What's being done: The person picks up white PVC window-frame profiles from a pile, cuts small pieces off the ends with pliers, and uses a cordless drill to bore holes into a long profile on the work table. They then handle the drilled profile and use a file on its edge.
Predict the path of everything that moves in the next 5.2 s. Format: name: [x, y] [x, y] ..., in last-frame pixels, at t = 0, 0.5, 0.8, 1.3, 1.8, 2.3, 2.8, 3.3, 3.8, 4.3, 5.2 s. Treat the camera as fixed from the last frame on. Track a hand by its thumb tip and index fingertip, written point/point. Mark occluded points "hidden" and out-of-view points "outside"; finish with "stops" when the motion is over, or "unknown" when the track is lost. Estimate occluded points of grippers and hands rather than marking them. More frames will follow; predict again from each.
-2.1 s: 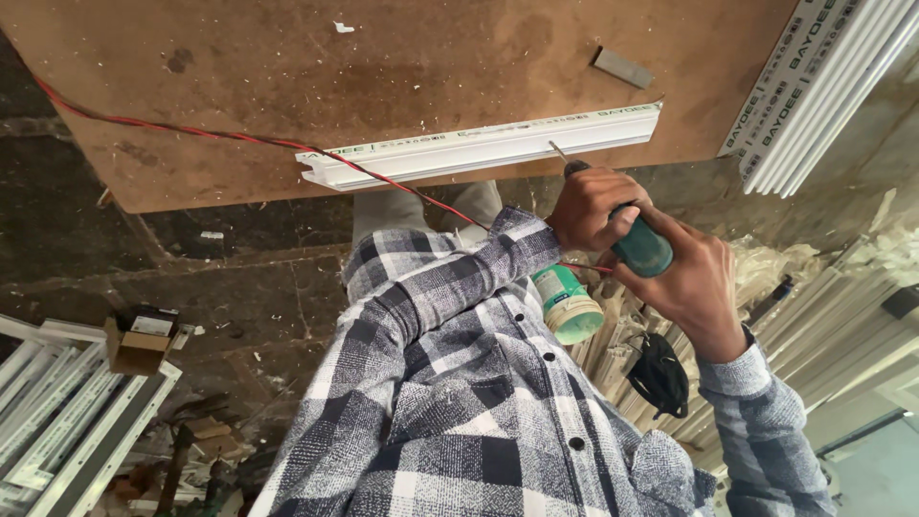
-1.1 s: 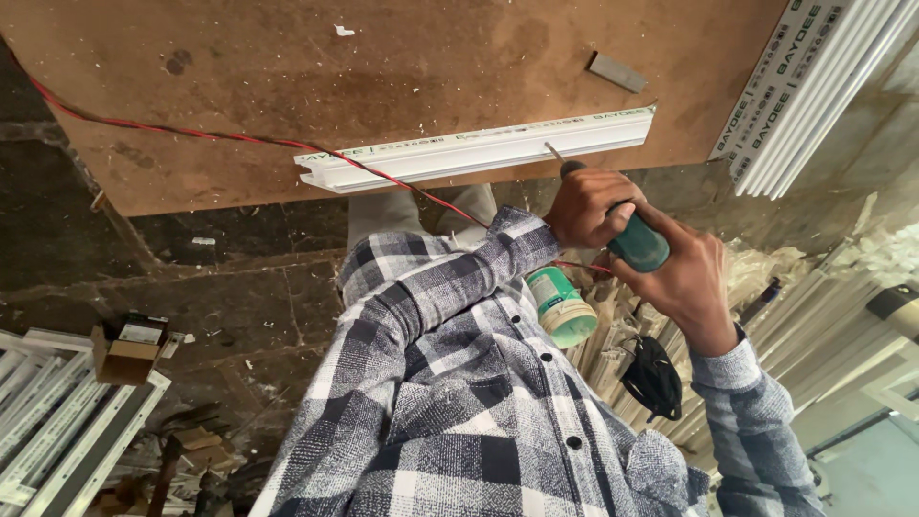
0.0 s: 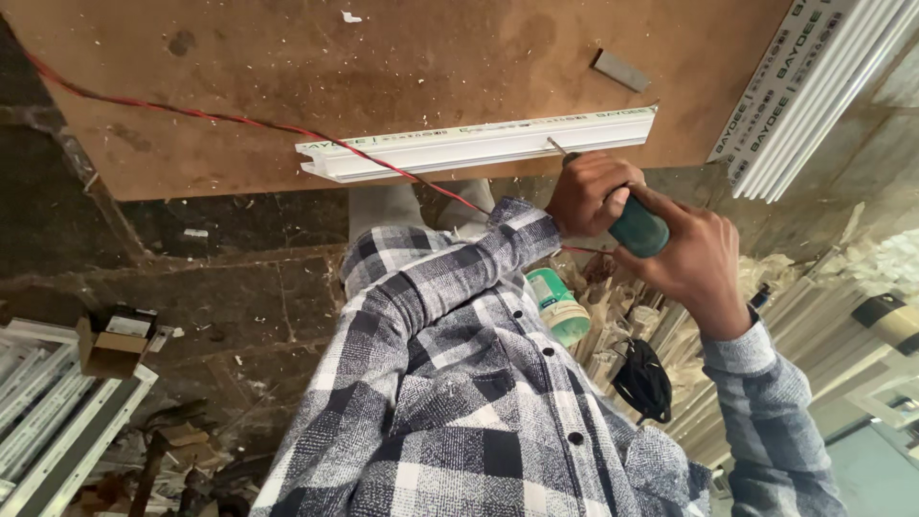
teal corded drill: [629, 218] [690, 215] [695, 53] outside stops
white slotted PVC profile: [478, 145] [478, 145] [483, 145] [513, 156] [457, 191] [358, 154] outside outside outside outside outside
small grey metal piece: [622, 69] [622, 69] [622, 69] [622, 69] [622, 69] [607, 63] [564, 82] [582, 83] [615, 166] [580, 168] [607, 141]
left hand: [629, 191]/[633, 184] [407, 200]/[396, 203] [419, 172]/[412, 122] [415, 215]/[397, 169] [362, 225]/[346, 204] [349, 268]/[317, 254] [440, 89]/[507, 39] outside [565, 26]/[639, 53] [545, 29]/[603, 92] [542, 21]/[612, 74]
right hand: [621, 249]/[635, 188] [692, 225]/[696, 169] [744, 16]/[691, 6] [647, 6]/outside [622, 62]/[660, 15] [589, 72]/[616, 40] [547, 81]/[549, 79] [569, 102]/[569, 89] [584, 172]/[616, 140] [560, 165]/[577, 134] [596, 128]/[650, 83]

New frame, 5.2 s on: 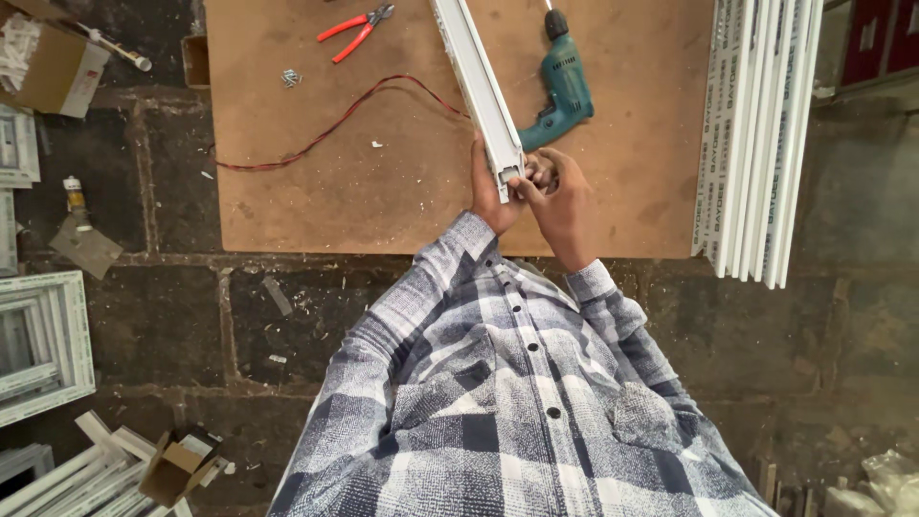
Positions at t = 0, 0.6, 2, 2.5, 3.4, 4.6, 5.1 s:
white slotted PVC profile: [475, 75] [476, 71] [532, 88] [515, 124] [491, 172] [490, 121] [494, 120]
left hand: [471, 128]/[525, 155] [477, 116]/[520, 127] [540, 117]/[536, 95] [536, 158]/[532, 146] [563, 235]/[566, 218] [656, 235]/[642, 181] [651, 230]/[651, 190]
right hand: [514, 182]/[544, 152] [530, 173]/[534, 162] [558, 225]/[588, 154] [572, 254]/[591, 173] [611, 258]/[631, 182] [688, 224]/[733, 145] [686, 214]/[738, 138]

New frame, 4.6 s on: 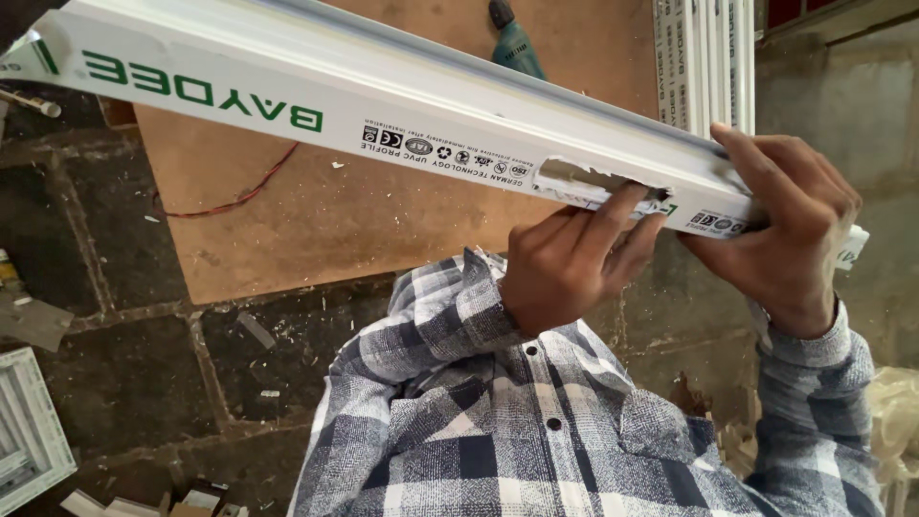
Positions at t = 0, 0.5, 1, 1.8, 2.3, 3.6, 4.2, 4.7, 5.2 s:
white slotted PVC profile: [467, 132] [470, 131] [470, 132] [470, 136] [464, 139] [499, 152] [452, 234] [439, 221] [432, 225]
left hand: [657, 225]/[638, 176] [651, 220]/[646, 182] [648, 228]/[647, 185] [671, 243]/[667, 187] [668, 243]/[674, 192] [526, 228]/[505, 213] [423, 244]/[420, 219] [410, 210]/[395, 190] [239, 87]/[221, 76]
right hand: [680, 205]/[717, 124] [678, 196]/[725, 118] [676, 192]/[718, 115] [696, 199]/[741, 123] [688, 192]/[740, 128] [673, 182]/[703, 144] [497, 232]/[494, 204] [484, 184]/[496, 160] [527, 63]/[517, 71]

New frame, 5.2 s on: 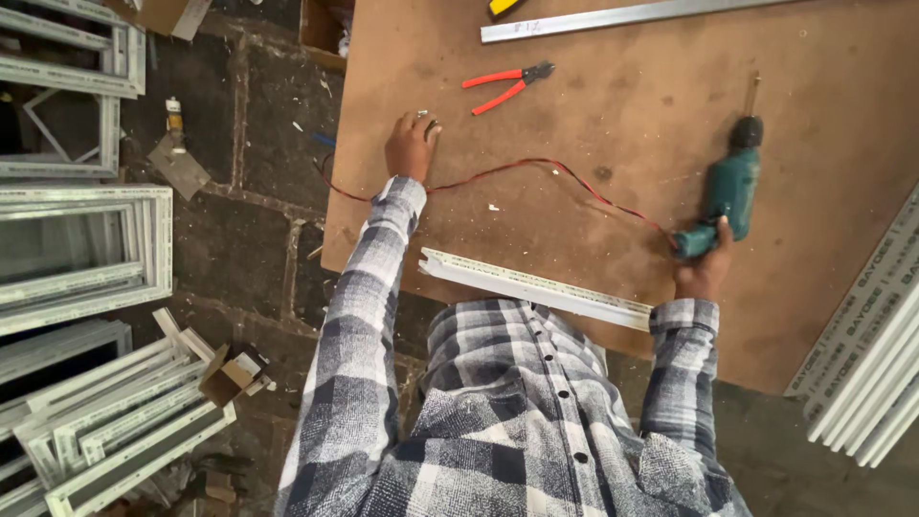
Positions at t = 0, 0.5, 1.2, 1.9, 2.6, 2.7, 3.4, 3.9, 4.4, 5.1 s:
teal corded drill: [731, 190] [769, 229] [613, 470] outside [647, 456] [645, 448] [631, 427] [632, 424] [658, 392] [657, 378]
small screw: hidden [458, 168] [529, 318] [521, 386] [612, 325] [613, 323] [616, 312] [618, 311] hidden hidden
left hand: [449, 114]/[439, 99] [471, 157]/[473, 155] [521, 320]/[527, 314] [518, 385]/[522, 385] [617, 313]/[632, 320] [618, 312]/[634, 319] [622, 305]/[638, 308] [623, 305]/[637, 309] [719, 365]/[671, 370] [724, 359]/[674, 355]
right hand: [736, 199]/[719, 197] [750, 243]/[742, 214] [610, 499]/[640, 439] outside/[645, 487] [639, 474]/[677, 442] [640, 466]/[676, 433] [635, 454]/[664, 413] [633, 452]/[664, 410] [643, 395]/[679, 378] [645, 376]/[685, 362]

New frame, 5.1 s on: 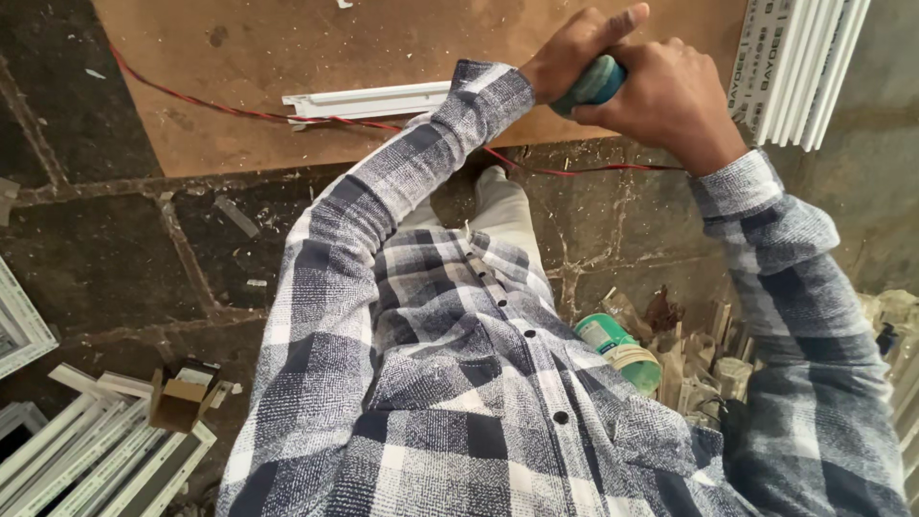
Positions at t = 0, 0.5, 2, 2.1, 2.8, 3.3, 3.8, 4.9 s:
teal corded drill: [592, 83] [591, 83] [582, 72] [585, 76] [645, 4] outside outside outside
white slotted PVC profile: [424, 99] [424, 99] [424, 99] [424, 99] [451, 92] [458, 90] [459, 81] [458, 80]
left hand: [656, 6]/[602, 62] [652, 7]/[618, 57] [494, 64]/[495, 50] [468, 154]/[463, 158] [508, 121]/[504, 82] [528, 123]/[518, 69] [515, 111]/[525, 54] [533, 66]/[521, 47]
right hand: [580, 111]/[616, 75] [580, 114]/[617, 76] [585, 101]/[601, 47] [586, 101]/[600, 51] outside outside [546, 98]/[541, 58] [540, 89]/[532, 56]

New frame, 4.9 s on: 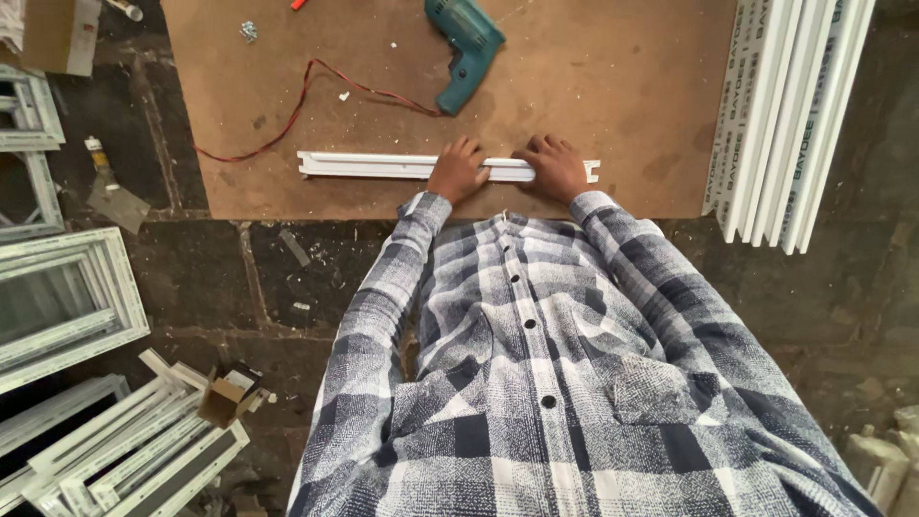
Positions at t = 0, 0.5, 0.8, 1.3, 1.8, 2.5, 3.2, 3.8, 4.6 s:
white slotted PVC profile: [448, 168] [451, 168] [453, 169] [462, 169] [463, 168] [456, 171] [498, 180] [480, 89] [477, 114]
left hand: [502, 164]/[494, 148] [503, 166]/[501, 147] [504, 164]/[504, 143] [509, 166]/[510, 147] [508, 166]/[509, 147] [506, 166]/[510, 147] [467, 160]/[450, 130] [512, 110]/[496, 80] [474, 132]/[483, 138]
right hand: [513, 182]/[507, 155] [508, 183]/[504, 154] [510, 181]/[506, 153] [520, 183]/[516, 156] [520, 181]/[517, 155] [520, 184]/[517, 158] [556, 204]/[562, 176] [577, 192]/[588, 175] [556, 205]/[580, 181]

